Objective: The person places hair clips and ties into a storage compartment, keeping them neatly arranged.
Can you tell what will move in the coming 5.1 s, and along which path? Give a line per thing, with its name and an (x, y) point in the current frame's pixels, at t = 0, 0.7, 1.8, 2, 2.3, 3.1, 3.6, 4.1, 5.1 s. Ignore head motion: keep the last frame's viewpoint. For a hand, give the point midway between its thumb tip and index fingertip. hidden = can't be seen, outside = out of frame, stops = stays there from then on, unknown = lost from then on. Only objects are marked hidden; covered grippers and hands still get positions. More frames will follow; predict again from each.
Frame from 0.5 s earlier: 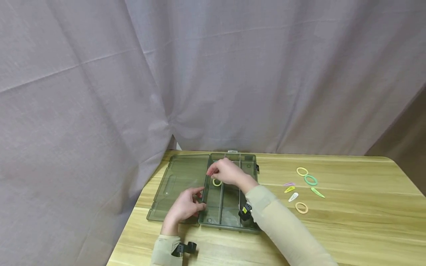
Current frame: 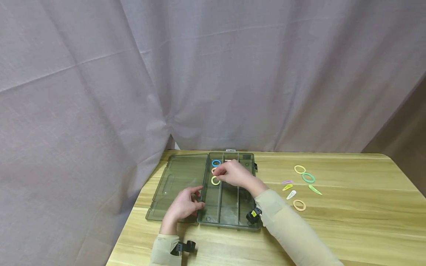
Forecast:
right hand: (222, 177) (235, 180) (267, 192) (275, 193) (289, 189) (312, 195) (310, 198) (308, 200) (308, 201)

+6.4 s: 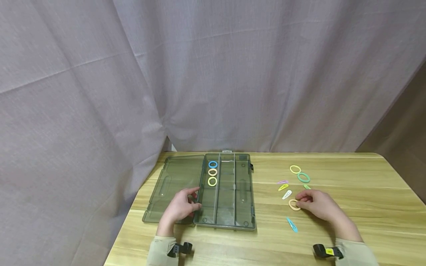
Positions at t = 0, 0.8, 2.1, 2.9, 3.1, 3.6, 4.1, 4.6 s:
peach hair tie: (294, 205) (298, 207) (281, 203) (225, 200) (216, 199) (210, 200) stops
right hand: (301, 200) (303, 202) (284, 198) (231, 195) (222, 195) (216, 196) (213, 193) (213, 194)

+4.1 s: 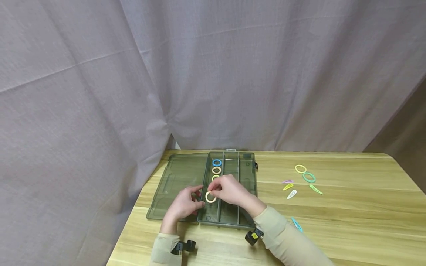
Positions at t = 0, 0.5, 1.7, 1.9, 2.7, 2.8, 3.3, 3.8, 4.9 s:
right hand: (217, 192) (216, 193) (219, 184) (219, 182) (221, 181) (222, 181) (238, 184) (262, 185) (312, 176)

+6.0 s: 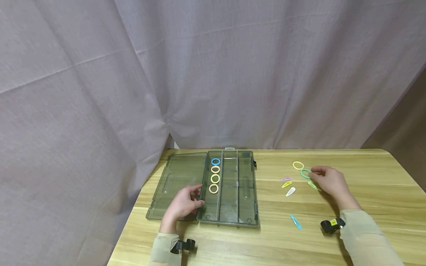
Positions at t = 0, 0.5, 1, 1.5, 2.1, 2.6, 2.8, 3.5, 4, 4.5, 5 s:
mint green hair tie: (306, 174) (310, 174) (310, 174) (310, 175) (305, 176) (283, 184) (273, 192) (233, 198) (215, 193) (210, 194) (211, 197)
right hand: (316, 170) (317, 172) (318, 172) (317, 173) (311, 172) (289, 180) (280, 187) (240, 194) (222, 188) (216, 188) (217, 191)

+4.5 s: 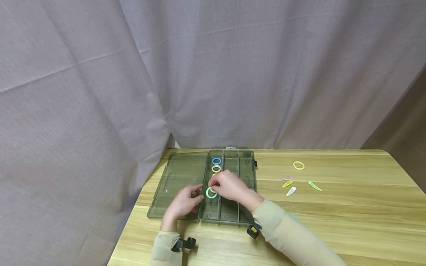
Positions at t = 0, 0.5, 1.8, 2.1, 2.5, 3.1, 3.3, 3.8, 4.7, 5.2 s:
right hand: (217, 187) (218, 191) (218, 186) (218, 186) (222, 186) (241, 187) (254, 184) (285, 178) (307, 165) (304, 165)

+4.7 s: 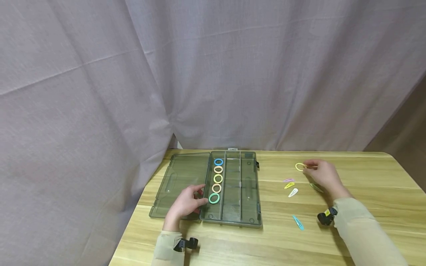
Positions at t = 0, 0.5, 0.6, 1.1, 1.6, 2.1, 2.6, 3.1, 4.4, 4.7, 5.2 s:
yellow hair tie: (301, 167) (298, 167) (298, 168) (298, 168) (298, 175) (288, 184) (279, 194) (269, 202) (214, 206) (213, 208) (213, 211)
right hand: (309, 166) (306, 166) (306, 167) (307, 166) (304, 170) (292, 180) (283, 189) (273, 196) (219, 199) (218, 202) (218, 203)

